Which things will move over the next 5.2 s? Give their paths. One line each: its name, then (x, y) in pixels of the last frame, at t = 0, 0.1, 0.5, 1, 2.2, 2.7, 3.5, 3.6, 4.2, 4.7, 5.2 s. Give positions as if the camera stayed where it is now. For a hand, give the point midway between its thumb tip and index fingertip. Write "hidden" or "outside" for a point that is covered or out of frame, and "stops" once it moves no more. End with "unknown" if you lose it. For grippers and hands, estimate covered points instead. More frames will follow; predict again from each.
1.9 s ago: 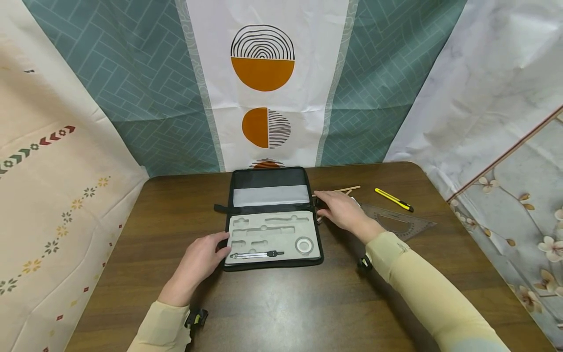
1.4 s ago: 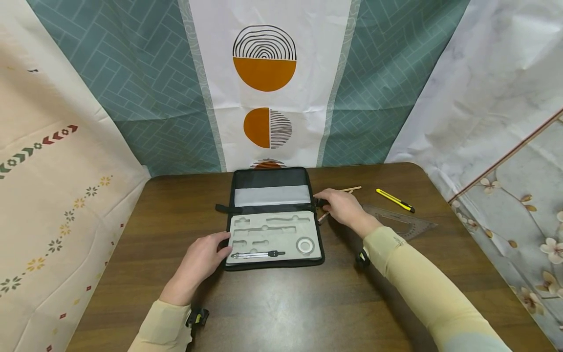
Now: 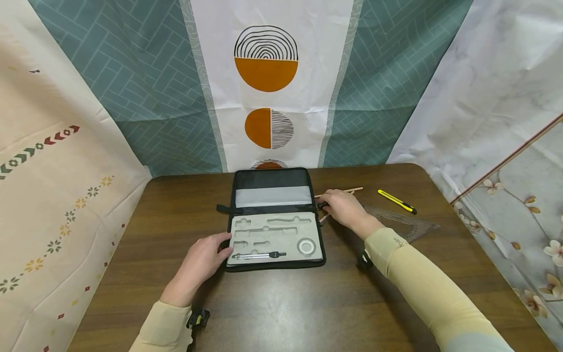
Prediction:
small black pencil sharpener: (322, 203) (322, 203) (322, 203) (317, 205) (264, 226) (247, 236) (237, 243) stops
right hand: (320, 207) (320, 207) (320, 204) (313, 207) (263, 230) (246, 238) (236, 245) stops

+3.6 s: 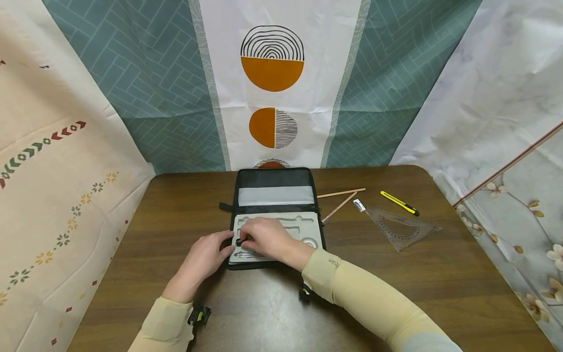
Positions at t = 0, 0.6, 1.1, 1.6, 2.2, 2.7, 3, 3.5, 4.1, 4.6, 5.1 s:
right hand: (239, 244) (237, 245) (238, 244) (238, 244) (240, 245) (240, 246) (243, 242) (267, 226) (305, 215) (319, 218) (326, 221)

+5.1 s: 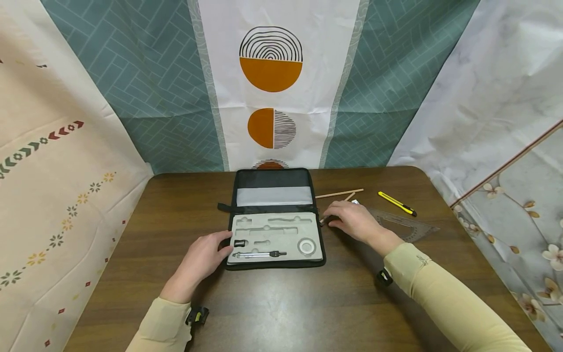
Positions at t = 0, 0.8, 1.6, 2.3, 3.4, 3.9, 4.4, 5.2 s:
small gray tube of compass leads: hidden (323, 223) (323, 222) (321, 218) (293, 224) (282, 226) (270, 233) (260, 240)
right hand: (324, 222) (323, 224) (324, 224) (319, 217) (293, 226) (283, 228) (272, 234) (263, 240)

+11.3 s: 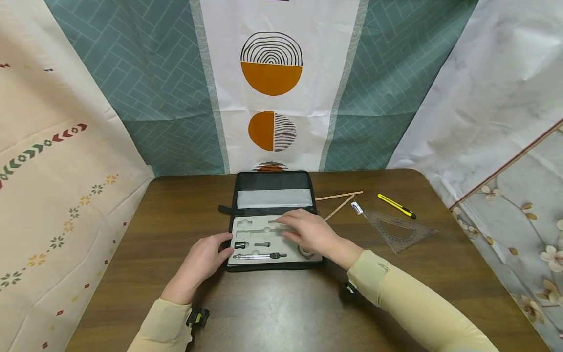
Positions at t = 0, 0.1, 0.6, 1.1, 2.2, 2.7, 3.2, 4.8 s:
right hand: (277, 229) (281, 226) (309, 215) (331, 210) (346, 207) stops

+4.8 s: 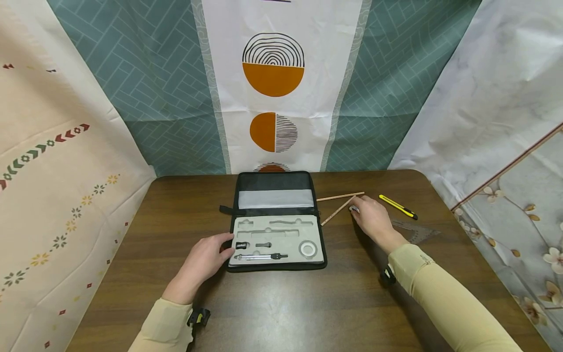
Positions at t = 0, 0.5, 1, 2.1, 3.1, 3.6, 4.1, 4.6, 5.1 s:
white eraser with printed sleeve: (355, 208) (346, 207) (334, 207) (319, 208) (280, 214) (266, 216) (255, 220) (248, 224) (244, 225)
right hand: (349, 209) (342, 207) (331, 207) (314, 208) (277, 216) (263, 219) (254, 223) (246, 226) (242, 227)

